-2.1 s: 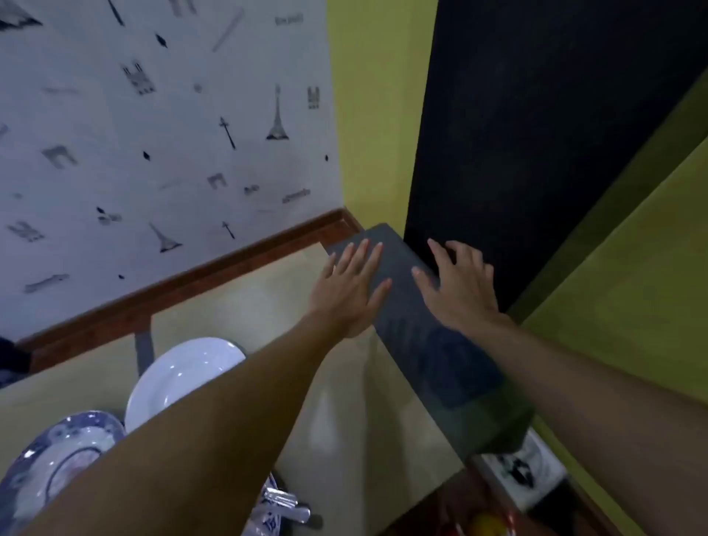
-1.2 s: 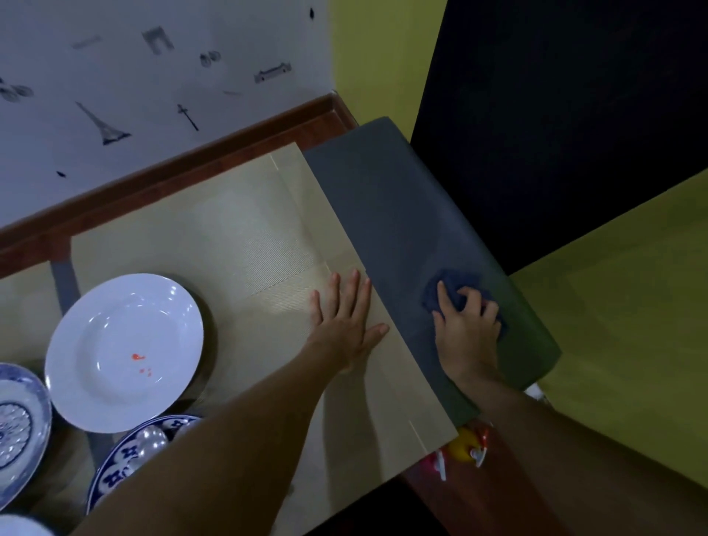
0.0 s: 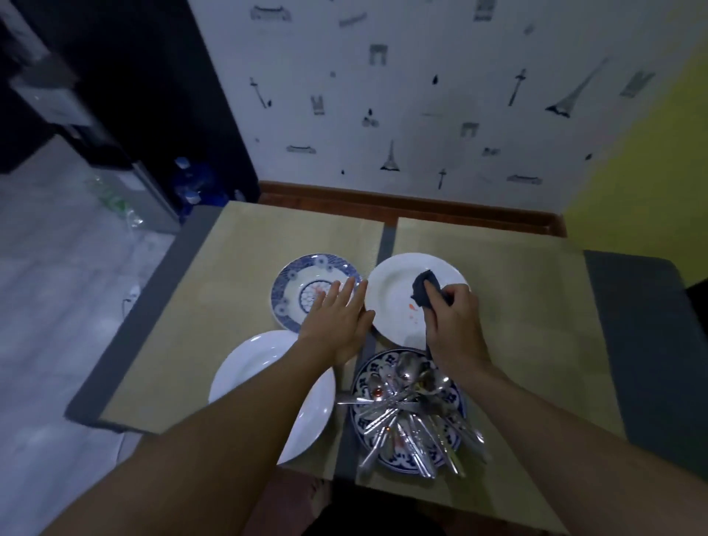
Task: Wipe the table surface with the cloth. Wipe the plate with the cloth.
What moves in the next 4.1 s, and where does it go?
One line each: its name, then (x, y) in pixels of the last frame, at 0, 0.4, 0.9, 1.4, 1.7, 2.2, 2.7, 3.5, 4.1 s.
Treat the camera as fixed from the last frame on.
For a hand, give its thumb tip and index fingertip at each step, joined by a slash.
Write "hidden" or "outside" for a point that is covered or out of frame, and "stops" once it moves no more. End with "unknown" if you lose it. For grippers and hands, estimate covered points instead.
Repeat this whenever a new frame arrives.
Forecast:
dark blue cloth: (427, 291) (334, 312) (297, 323) (246, 322) (227, 282) (205, 249) (226, 240) (207, 233) (229, 241)
large white plate: (271, 396) (271, 396) (256, 412) (208, 371) (201, 307) (230, 278) (205, 262) (213, 256) (207, 254)
left hand: (371, 308)/(363, 278) (261, 368)/(247, 332) (211, 403)/(213, 366) (158, 377)/(153, 335) (131, 301)/(114, 273) (135, 270)/(131, 240) (108, 255)/(104, 223) (118, 242)/(110, 206) (117, 236)/(111, 202)
right hand: (428, 309)/(431, 281) (337, 330)/(335, 303) (299, 339)/(297, 314) (244, 334)/(242, 310) (215, 288)/(233, 272) (199, 259)/(210, 215) (229, 258)/(227, 226) (215, 252)/(198, 208) (228, 244)/(229, 233)

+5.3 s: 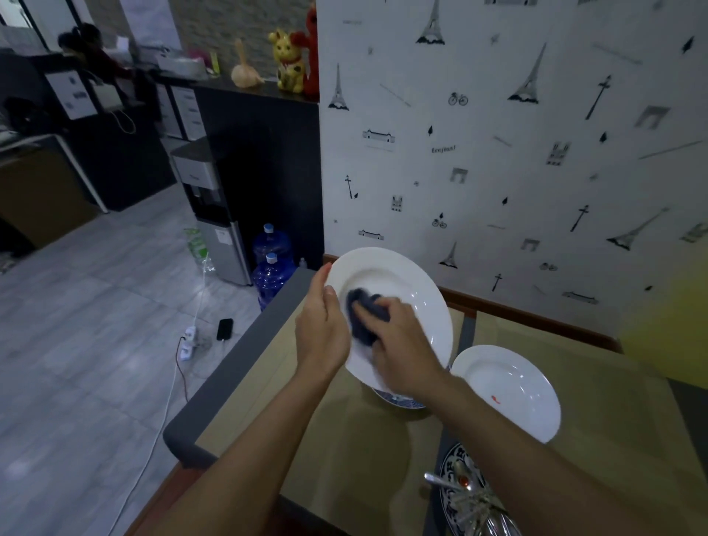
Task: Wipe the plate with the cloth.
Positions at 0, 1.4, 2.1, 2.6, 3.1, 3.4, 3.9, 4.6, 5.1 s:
dark blue cloth: (364, 314) (358, 318) (339, 341) (392, 354) (402, 376) (406, 382) (420, 374) (460, 366) (460, 357)
large white plate: (388, 319) (388, 326) (363, 318) (361, 372) (355, 453) (359, 464) stops
blue-rimmed plate with floral center: (403, 400) (403, 400) (403, 400) (403, 400) (403, 400) (403, 400) (403, 400) (411, 343) (410, 312)
left hand: (326, 285)/(328, 262) (327, 289)/(329, 265) (299, 289)/(303, 266) (310, 341)/(310, 321) (308, 417)/(315, 399) (313, 424)/(317, 408) (341, 393)/(336, 372) (374, 357)/(374, 339) (376, 317)/(371, 293)
right hand: (369, 338)/(358, 297) (362, 341)/(349, 304) (354, 352)/(327, 335) (394, 333)/(380, 322) (407, 357)/(394, 341) (408, 362)/(395, 346) (425, 357)/(415, 341) (466, 364)/(457, 346) (471, 338)/(461, 320)

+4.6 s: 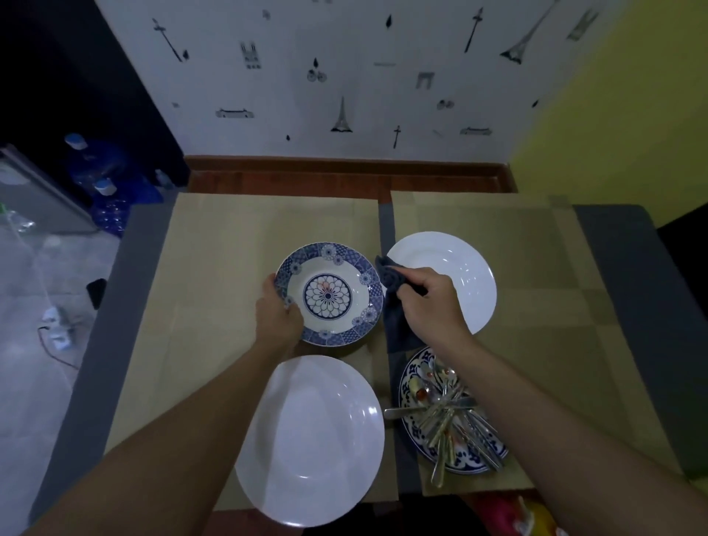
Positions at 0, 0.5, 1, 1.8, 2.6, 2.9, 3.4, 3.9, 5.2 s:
dark blue cloth: (395, 290) (396, 287) (379, 226) (358, 258) (382, 233) (336, 300) (320, 313) (329, 306) (392, 329)
blue-rimmed plate with floral center: (329, 295) (316, 269) (355, 272) (388, 311) (377, 327) (383, 321) (370, 312) (373, 319) (327, 285)
left hand: (288, 305)/(280, 279) (268, 265)/(248, 232) (280, 246)/(264, 202) (287, 274)/(279, 232) (275, 290)/(273, 245) (273, 284)/(270, 237) (259, 273)/(262, 226) (272, 276)/(274, 231) (256, 266)/(254, 237)
right hand: (402, 285)/(386, 264) (404, 259)/(385, 237) (387, 251)/(376, 218) (359, 277)/(350, 253) (382, 281)/(370, 220) (345, 323)/(328, 294) (335, 337)/(295, 318) (331, 338)/(303, 302) (395, 302)/(371, 290)

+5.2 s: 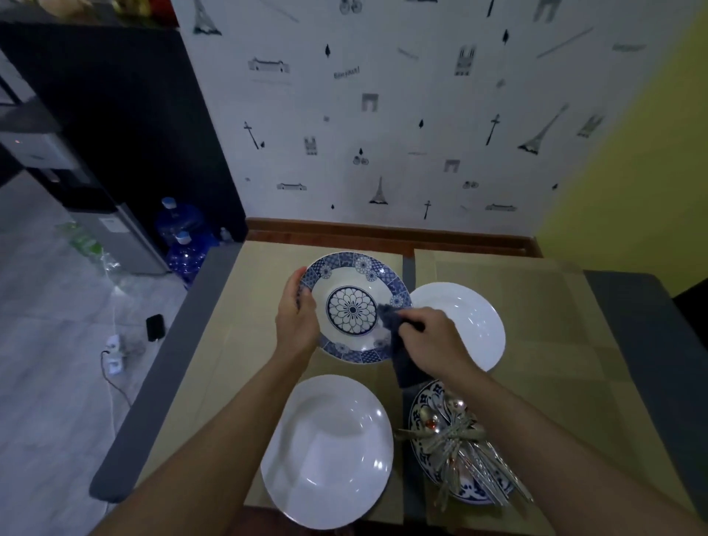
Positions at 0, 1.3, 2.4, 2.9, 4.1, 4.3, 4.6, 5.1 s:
dark blue cloth: (400, 345) (455, 319) (546, 328) (500, 285) (440, 263) (449, 297) (422, 279) (387, 319)
blue-rimmed plate with floral center: (353, 308) (339, 329) stops
smaller white plate: (456, 327) (456, 327) (460, 313) (489, 293) (478, 317) (430, 290) (440, 289) (429, 288)
left hand: (302, 286)/(303, 267) (342, 315)/(330, 293) (423, 307)/(420, 281) (429, 275)/(419, 247) (396, 273)/(394, 245) (362, 254)/(355, 225) (369, 253)/(365, 222) (351, 252)/(355, 224)
right hand: (404, 322)/(386, 312) (457, 300)/(443, 285) (545, 313)/(538, 292) (506, 290)/(496, 274) (428, 292)/(445, 236) (445, 310)/(455, 276) (425, 286)/(418, 260) (402, 321)/(368, 315)

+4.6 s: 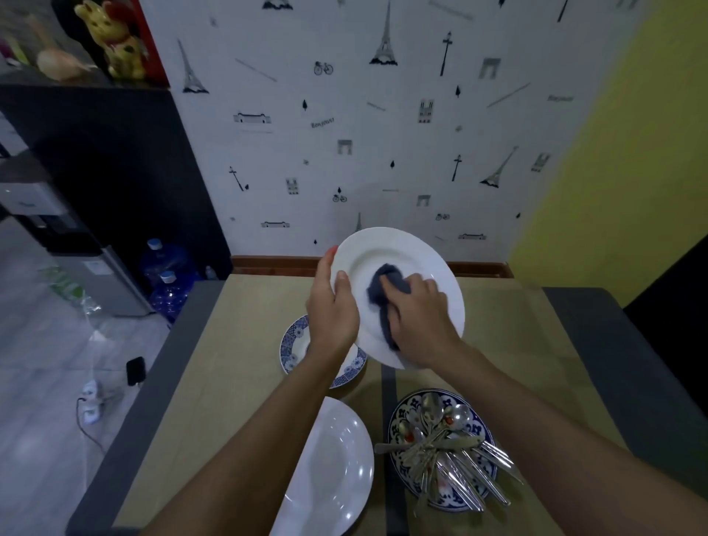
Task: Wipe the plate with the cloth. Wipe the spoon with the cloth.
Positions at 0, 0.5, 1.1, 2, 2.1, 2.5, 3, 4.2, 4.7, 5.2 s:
dark blue cloth: (386, 293) (356, 328) (378, 310) (409, 289) (395, 282) (363, 312) (392, 311) (494, 340) (501, 341) (491, 365)
smaller white plate: (397, 297) (389, 297) (387, 300) (401, 312) (408, 316) (397, 311) (396, 299) (431, 333) (430, 342) (431, 344)
left hand: (337, 271)/(333, 245) (322, 271)/(325, 247) (319, 271)/(317, 246) (340, 279)/(338, 252) (346, 280)/(346, 253) (330, 278)/(332, 254) (342, 271)/(338, 249) (395, 330)/(387, 312) (401, 351)/(392, 335) (418, 375)/(411, 368)
right hand: (388, 299)/(382, 277) (368, 328)/(339, 326) (383, 316)/(367, 295) (407, 316)/(408, 282) (392, 302)/(387, 271) (367, 330)/(349, 298) (394, 326)/(394, 289) (499, 323)/(480, 314) (503, 328)/(484, 321) (486, 347)/(480, 338)

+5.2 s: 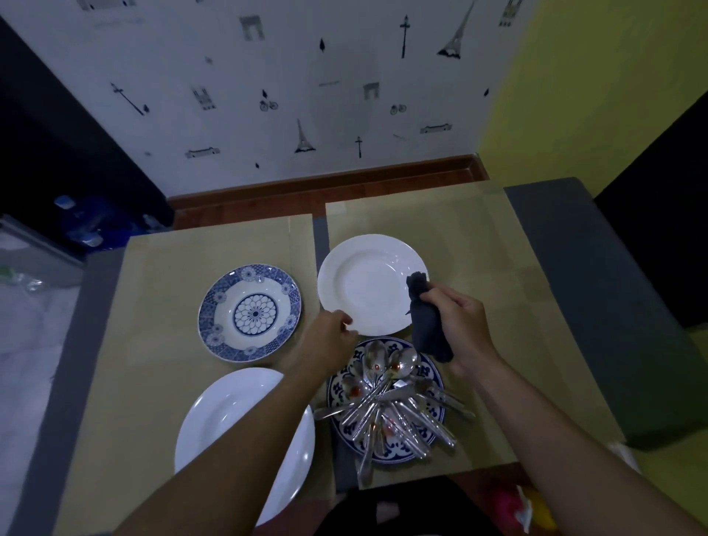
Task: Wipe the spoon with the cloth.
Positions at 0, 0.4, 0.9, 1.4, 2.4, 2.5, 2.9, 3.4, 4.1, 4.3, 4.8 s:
dark blue cloth: (427, 318) (439, 381) (446, 405) (395, 403) (409, 339) (409, 341) (390, 340) (390, 366) (388, 347) (384, 349) (392, 346)
metal spoon: hidden hidden (368, 378) (376, 374) (380, 350) (380, 350) (377, 332) (374, 321) (377, 330) stops
left hand: (354, 330)/(349, 321) (361, 402)/(359, 409) (359, 394)/(361, 394) (376, 399)/(397, 396) (393, 369)/(399, 395) (391, 369)/(397, 395) (384, 349)/(392, 368) (360, 282)/(366, 295) (362, 302)/(371, 330) (357, 307)/(364, 330) (361, 320)/(375, 326)
right hand: (421, 296)/(412, 287) (434, 352)/(430, 345) (444, 374)/(435, 373) (380, 366)/(383, 356) (388, 313)/(392, 313) (382, 316)/(384, 315) (369, 315)/(366, 320) (362, 342)/(362, 347) (371, 301)/(371, 317) (369, 310)/(365, 322) (376, 311)/(377, 311)

